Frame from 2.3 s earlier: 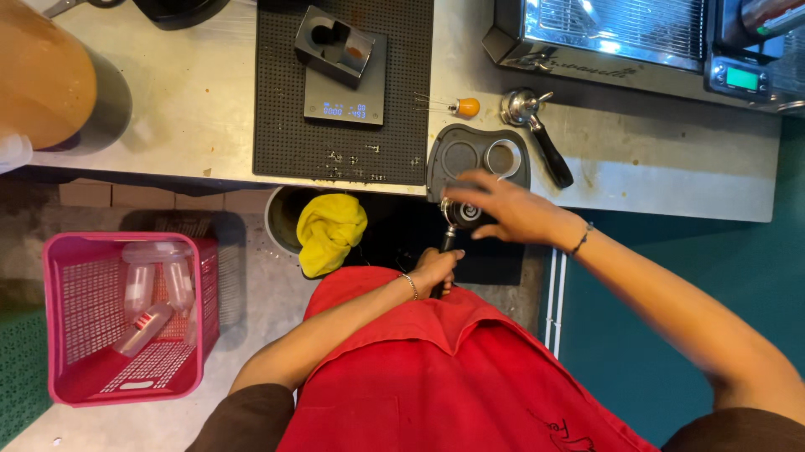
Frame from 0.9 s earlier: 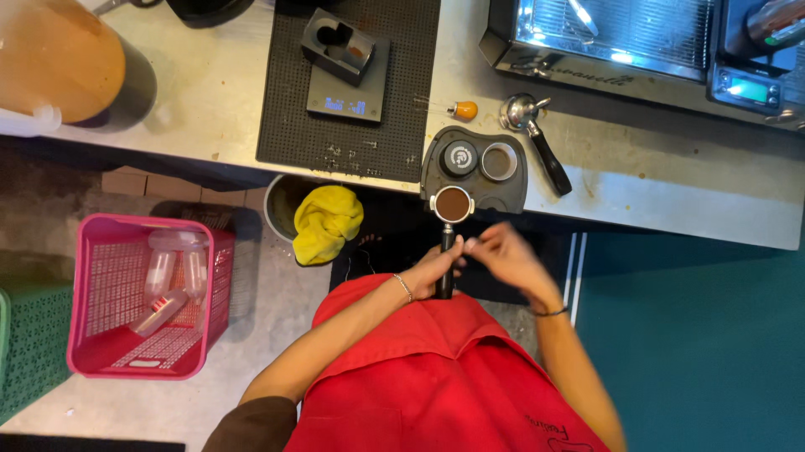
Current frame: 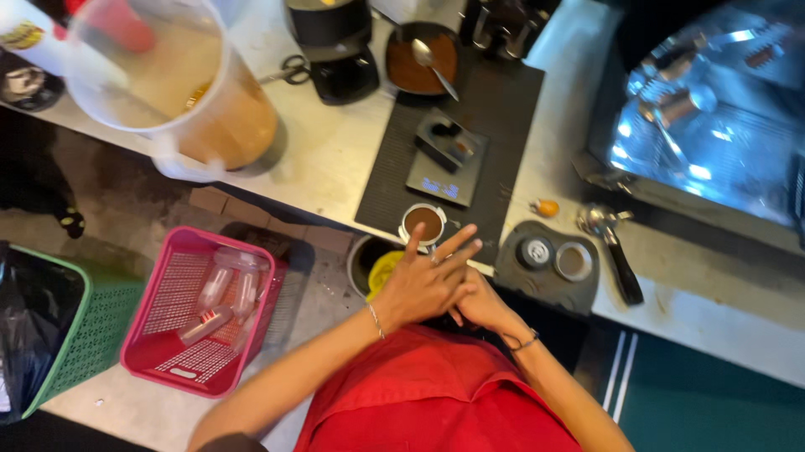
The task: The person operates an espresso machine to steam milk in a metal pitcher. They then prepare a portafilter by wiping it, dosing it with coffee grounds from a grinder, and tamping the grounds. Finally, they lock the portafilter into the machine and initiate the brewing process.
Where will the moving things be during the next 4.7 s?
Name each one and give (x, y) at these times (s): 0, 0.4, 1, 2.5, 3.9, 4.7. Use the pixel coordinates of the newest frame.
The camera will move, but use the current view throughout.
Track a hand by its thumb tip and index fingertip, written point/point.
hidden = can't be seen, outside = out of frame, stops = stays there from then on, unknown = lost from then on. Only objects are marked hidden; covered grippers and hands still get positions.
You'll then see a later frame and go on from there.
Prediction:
black-handled portafilter: (426, 234) (361, 108) (348, 78) (608, 239) outside outside
left hand: (479, 288)/(467, 276) (382, 275)/(373, 296) (357, 256)/(358, 279) (647, 301)/(626, 289) outside outside
right hand: (442, 288)/(441, 289) (355, 143)/(364, 146) (338, 95)/(345, 98) (593, 314)/(599, 316) outside outside

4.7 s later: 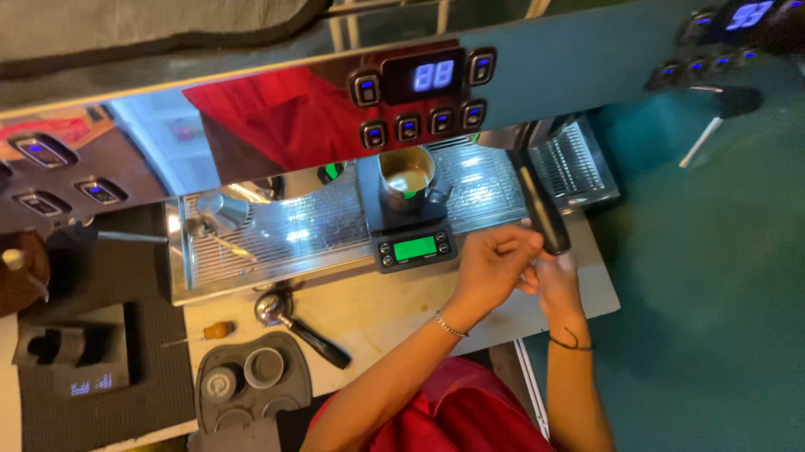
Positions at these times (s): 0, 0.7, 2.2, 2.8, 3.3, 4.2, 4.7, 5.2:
black-handled spouted portafilter: (294, 325) (294, 325) (294, 325) (294, 325) (294, 325) (251, 365) (199, 382) (134, 387)
metal dosing ring: (264, 368) (264, 368) (264, 368) (264, 368) (264, 368) (179, 365) (168, 365) (96, 375)
left hand: (543, 247)/(545, 245) (380, 270)/(363, 248) (443, 269)/(418, 226) (388, 307)/(397, 345) (299, 375)/(282, 370) (194, 394)/(159, 355) (142, 413)/(71, 387) outside/(33, 451)
right hand: (532, 247)/(525, 230) (451, 246)/(456, 213) (753, 117)/(792, 43) (449, 299)/(452, 301) (346, 356)/(343, 338) (240, 403)/(245, 396) (196, 424)/(197, 420) (143, 423)/(142, 419)

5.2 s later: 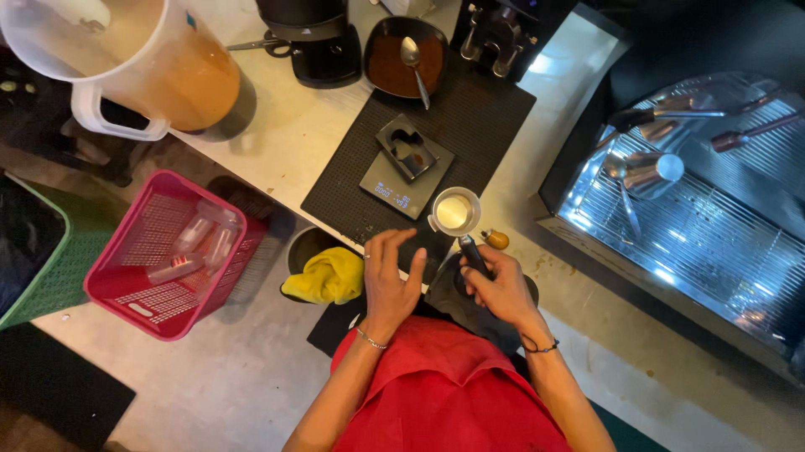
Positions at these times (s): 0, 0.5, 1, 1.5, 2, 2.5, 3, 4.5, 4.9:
black-handled spouted portafilter: (467, 242) (417, 162) (420, 165) (420, 165) (420, 165) (422, 163) (478, 104) (481, 74) (480, 74)
metal dosing ring: (455, 211) (405, 135) (404, 135) (404, 135) (404, 135) (408, 135) (484, 69) (497, 39) (498, 38)
left hand: (424, 257)/(416, 237) (402, 252)/(408, 213) (399, 252)/(410, 212) (399, 255)/(411, 216) (398, 255)/(410, 216) (401, 255)/(410, 213) (403, 259)/(404, 216) stops
right hand: (465, 278)/(463, 274) (426, 197)/(423, 194) (442, 184)/(445, 169) (446, 179)/(447, 170) (443, 174)/(442, 168) (419, 194)/(420, 200) (469, 133)/(466, 142) (461, 85)/(462, 95) (459, 86)/(460, 98)

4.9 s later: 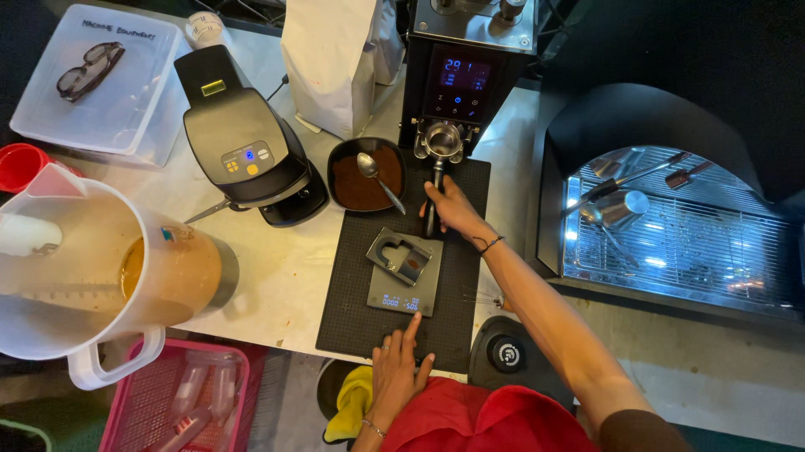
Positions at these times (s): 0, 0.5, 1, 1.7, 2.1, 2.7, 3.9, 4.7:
black-handled spouted portafilter: (438, 169) (438, 170) (446, 190) stops
left hand: (433, 361)/(418, 322) (434, 361)/(419, 322) (485, 382)/(475, 349) (656, 420)/(640, 365) outside outside (703, 412)/(680, 415) (703, 406)/(684, 410)
right hand: (426, 190)/(429, 197) (426, 191)/(429, 199) (480, 286)/(451, 281) (611, 389)/(566, 370) (795, 407)/(746, 367) outside outside outside

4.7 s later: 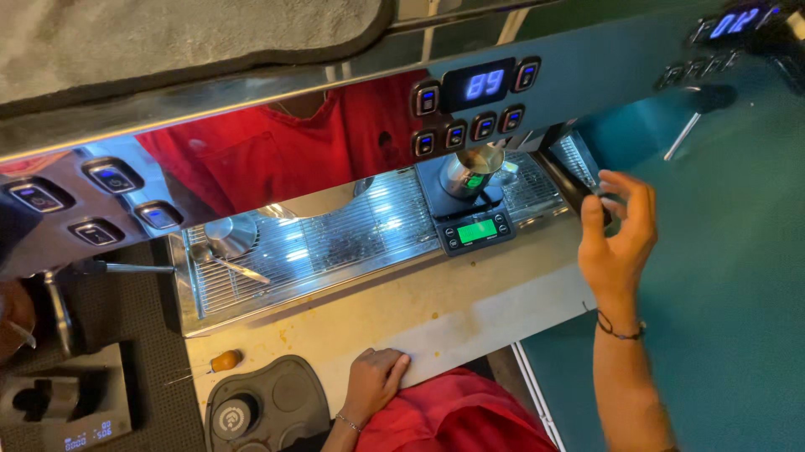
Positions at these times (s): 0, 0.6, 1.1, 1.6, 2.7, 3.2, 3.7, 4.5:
right hand: (594, 204)/(603, 182) (553, 254)/(548, 242) (536, 244)/(544, 222) (507, 218)/(525, 181) (499, 246)/(514, 208) (518, 267)/(522, 248) (488, 295)/(487, 302) (466, 274)/(470, 231)

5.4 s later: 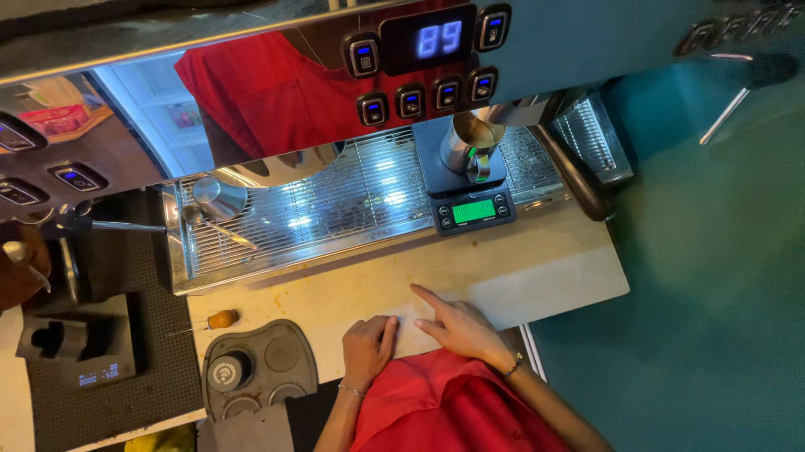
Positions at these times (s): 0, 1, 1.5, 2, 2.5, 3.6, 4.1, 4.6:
right hand: (419, 330)/(413, 292) (507, 366)/(501, 368) (517, 327)/(516, 316) outside unknown

